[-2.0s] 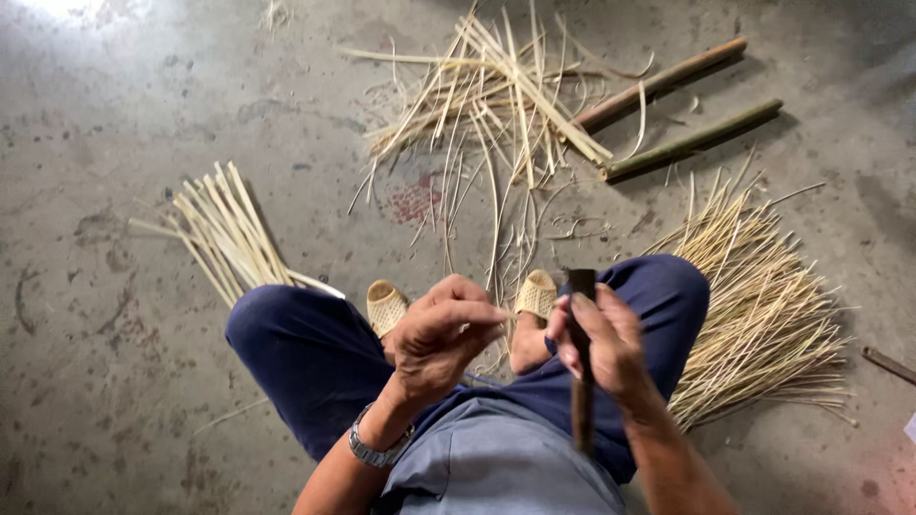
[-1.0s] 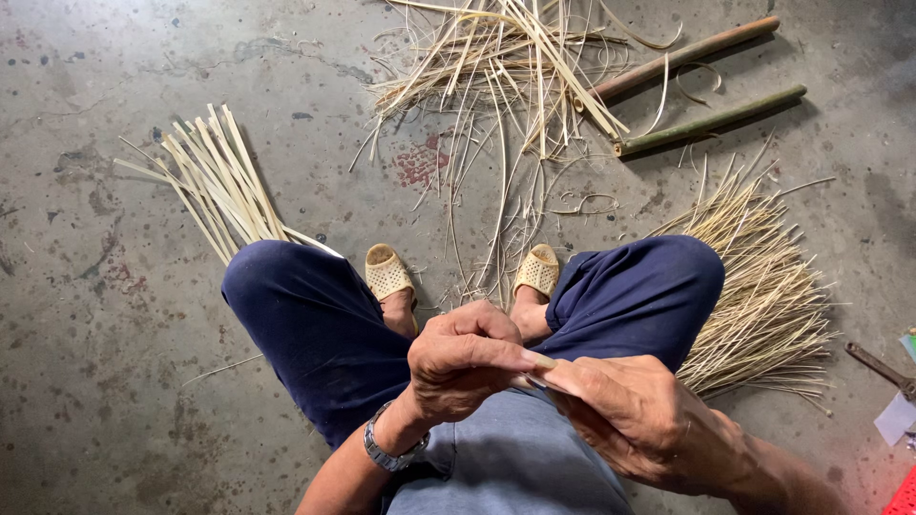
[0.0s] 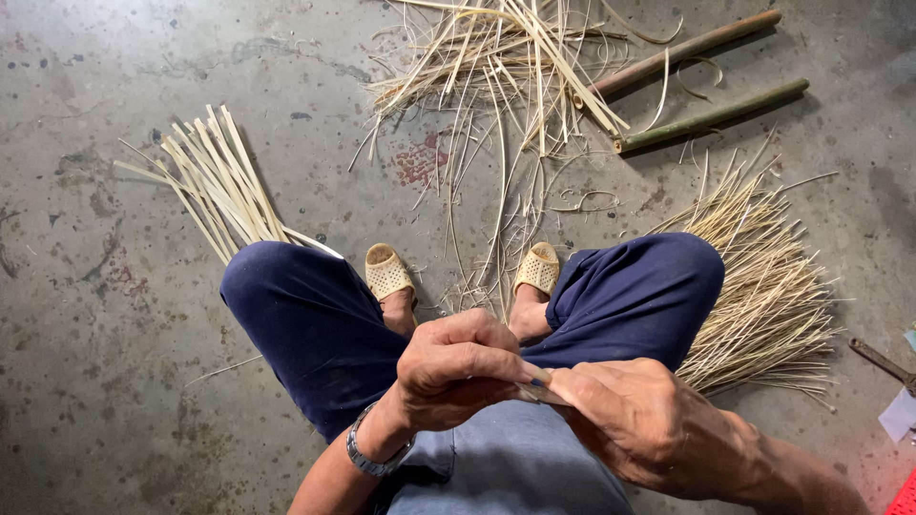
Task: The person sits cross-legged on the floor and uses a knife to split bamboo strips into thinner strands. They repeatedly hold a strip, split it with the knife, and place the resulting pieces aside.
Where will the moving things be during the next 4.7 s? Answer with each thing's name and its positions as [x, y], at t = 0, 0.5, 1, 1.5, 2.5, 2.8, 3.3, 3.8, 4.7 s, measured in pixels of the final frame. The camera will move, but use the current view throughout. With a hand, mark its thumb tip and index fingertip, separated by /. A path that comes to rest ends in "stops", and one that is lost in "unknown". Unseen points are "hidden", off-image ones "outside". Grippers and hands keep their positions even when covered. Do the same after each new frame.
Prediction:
dark knife with wooden handle: [555, 395] [544, 393] [543, 389] [542, 376] [594, 363] [705, 386] [601, 351] [573, 338] [543, 294]
long thin bamboo strip: [521, 386] [515, 390] [521, 380] [516, 366] [534, 339] [462, 285] [425, 277] [354, 291] [377, 330]
left hand: [529, 396]/[528, 370] [525, 400]/[512, 377] [520, 390]/[509, 372] [518, 375]/[508, 358] [551, 355]/[530, 280] [665, 387]/[698, 279] [587, 262]/[567, 195] [541, 223]/[527, 186] [467, 195]/[449, 172]
right hand: [568, 416]/[551, 388] [561, 416]/[551, 400] [557, 413]/[551, 396] [548, 400]/[544, 387] [573, 377]/[557, 335] [674, 399]/[701, 351] [577, 267]/[559, 255] [551, 259]/[538, 249] [524, 235]/[513, 228]

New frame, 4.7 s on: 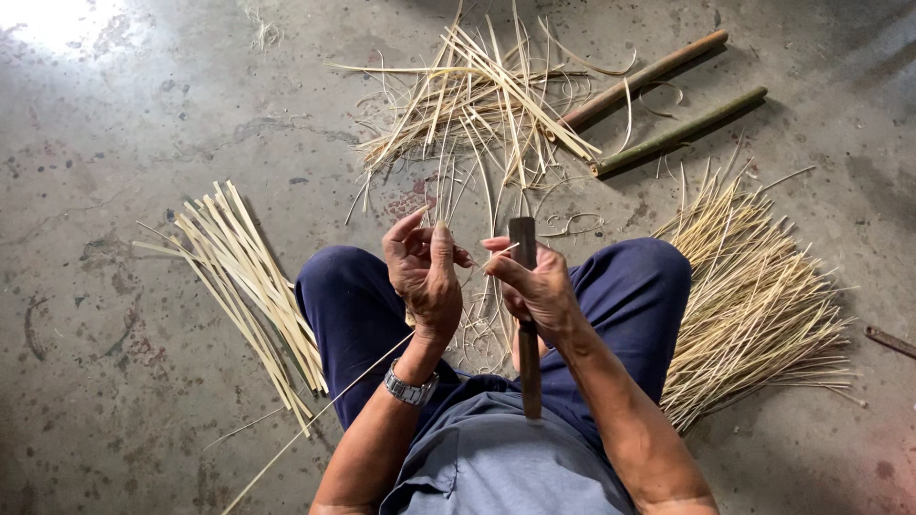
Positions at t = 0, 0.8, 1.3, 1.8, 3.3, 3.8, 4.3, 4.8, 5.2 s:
dark knife with wooden handle: [527, 315] [549, 293] [513, 308] [532, 289] [537, 292] [551, 297] [533, 322] [548, 295] [529, 278]
long thin bamboo strip: [375, 365] [493, 258] [456, 270] [491, 268] [545, 219] [574, 204] [546, 248] [565, 245] [565, 231]
left hand: [443, 233]/[424, 215] [472, 255]/[475, 261] [434, 248]/[445, 249] [467, 288]/[482, 279] [463, 299]/[482, 299] [441, 292]/[452, 299] [415, 287]/[425, 281] [458, 316]/[467, 314] [412, 270]/[407, 266]
right hand: [501, 262]/[492, 258] [534, 237]/[531, 240] [473, 268]/[468, 262] [506, 245]/[502, 244] [500, 262]/[494, 264] [527, 264]/[517, 263] [496, 302]/[487, 303] [516, 274]/[505, 270] [492, 249]/[479, 242]

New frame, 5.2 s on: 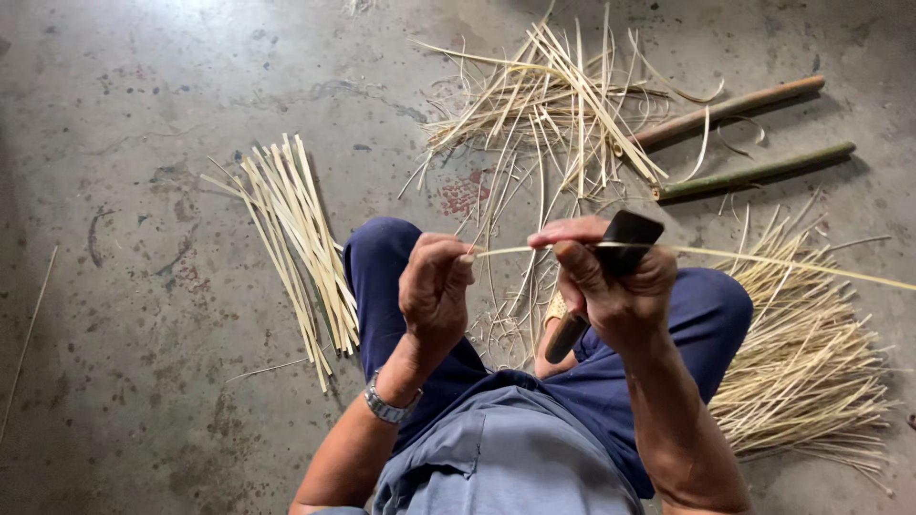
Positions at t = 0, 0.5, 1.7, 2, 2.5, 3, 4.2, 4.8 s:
dark knife with wooden handle: [598, 286] [587, 292] [557, 295] [509, 319] [476, 299] [461, 303] [467, 304] [508, 296]
long thin bamboo strip: [644, 246] [659, 237] [233, 283] [234, 290] [231, 301] [234, 349] [210, 274] [431, 284]
left hand: [471, 255]/[467, 249] [439, 265]/[437, 254] [355, 265]/[350, 252] [363, 265]/[355, 252] [339, 269]/[340, 258] [356, 277]/[352, 264] [366, 263]/[373, 239] [372, 256]/[371, 233]
right hand: [565, 249]/[551, 240] [580, 241]/[558, 239] [530, 265]/[516, 243] [449, 296]/[448, 274] [438, 254]/[436, 268] [418, 260]/[414, 266] [426, 263]/[424, 269] [466, 251]/[465, 257]

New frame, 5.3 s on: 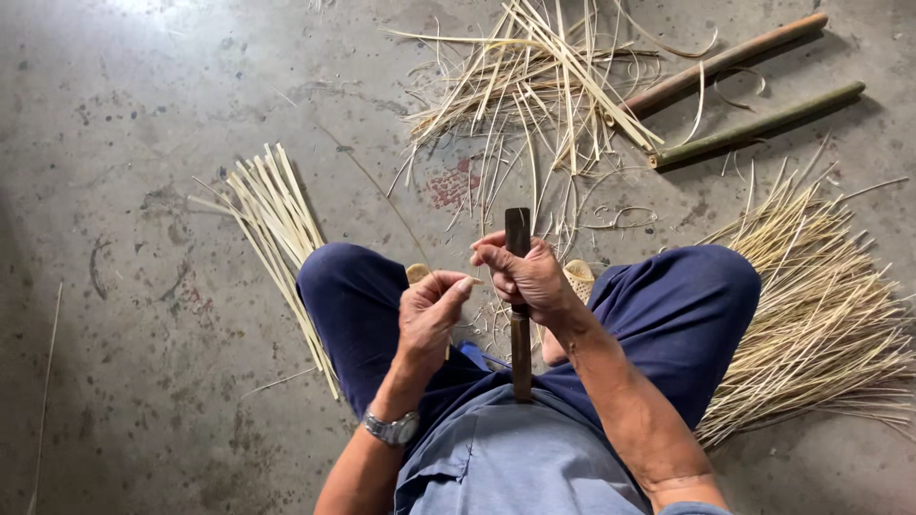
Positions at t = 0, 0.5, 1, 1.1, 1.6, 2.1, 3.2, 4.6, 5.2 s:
dark knife with wooden handle: [520, 303] [537, 303] [538, 310] [542, 292] [608, 229] [592, 286] [592, 315] [651, 394] hidden
long thin bamboo strip: [394, 207] [431, 165] [415, 145] [420, 132] [474, 145] [342, 135] [485, 46] hidden hidden
left hand: [466, 286]/[472, 286] [450, 248]/[461, 236] [467, 250]/[474, 241] [475, 257]/[481, 247] [453, 272]/[455, 268] [419, 226]/[427, 218] [503, 213]/[509, 185] [465, 303]/[459, 303] [477, 302]/[464, 313]
right hand: [489, 251]/[481, 250] [490, 270]/[487, 268] [498, 266]/[491, 265] [508, 243]/[501, 236] [579, 185]/[577, 191] [546, 246]/[536, 250] [553, 272]/[552, 275] [651, 321]/[656, 351] [600, 284]/[609, 305]

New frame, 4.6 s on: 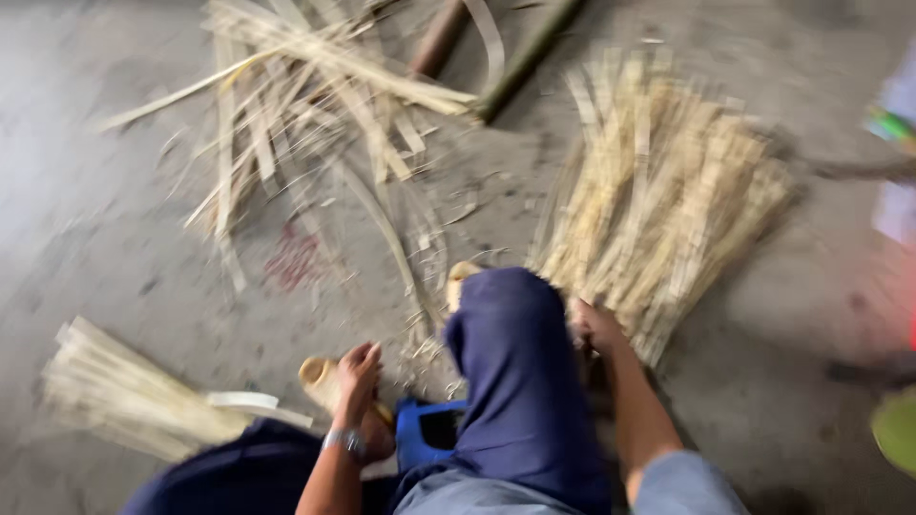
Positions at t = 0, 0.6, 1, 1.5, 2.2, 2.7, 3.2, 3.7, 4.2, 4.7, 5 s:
dark knife with wooden handle: [587, 351] hidden hidden hidden [488, 394] [460, 408] [462, 396] [512, 446] outside outside outside
slender pale bamboo strip: hidden [376, 312] [364, 293] [363, 272] [181, 255] [6, 310] [13, 374] [304, 502] outside outside outside
left hand: [381, 338]/[378, 335] [396, 324]/[390, 339] [396, 330]/[394, 344] [399, 327]/[386, 321] [294, 333]/[295, 313] outside/[88, 289] outside [299, 494]/[269, 504] outside outside outside
right hand: [559, 273]/[575, 304] [496, 254]/[514, 273] [534, 255]/[550, 271] [584, 277]/[600, 294] [423, 396]/[417, 367] [419, 425]/[424, 418] [436, 415]/[445, 398] [466, 414]/[441, 392] outside outside outside

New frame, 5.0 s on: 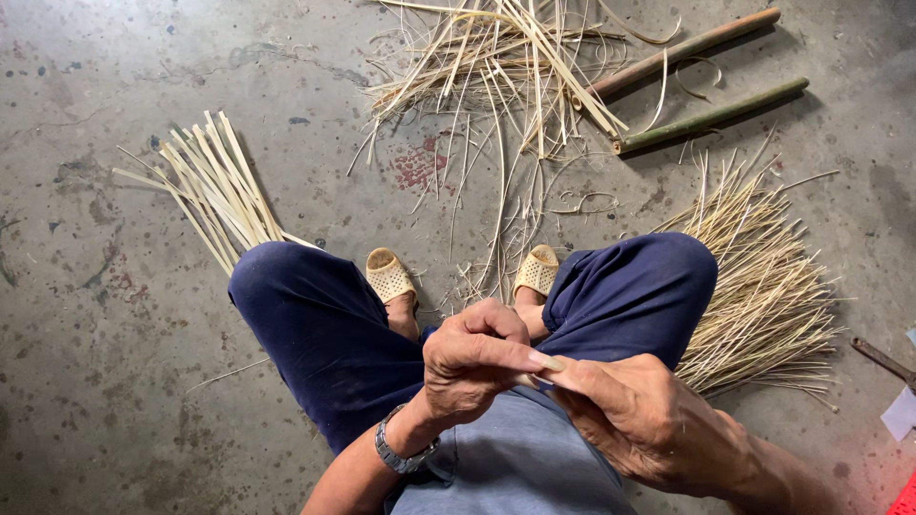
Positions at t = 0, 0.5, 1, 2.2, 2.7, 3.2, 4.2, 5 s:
dark knife with wooden handle: [561, 389] [561, 392] [556, 408] [567, 357] [581, 360] [596, 354] [647, 349] [651, 320]
slender pale bamboo strip: [535, 378] [536, 380] [527, 399] [522, 337] [531, 332] [541, 325] [418, 233] [402, 177]
left hand: [535, 385]/[533, 364] [536, 389]/[536, 366] [535, 405]/[532, 382] [539, 352]/[512, 281] [539, 354]/[517, 273] [560, 365]/[543, 274] [553, 330]/[550, 305] [365, 148]/[394, 133]
right hand: [563, 407]/[547, 362] [566, 417]/[547, 367] [571, 428]/[576, 417] [560, 378]/[547, 326] [562, 379]/[557, 334] [566, 364]/[561, 314] [620, 295]/[607, 304] [622, 256]/[616, 236]

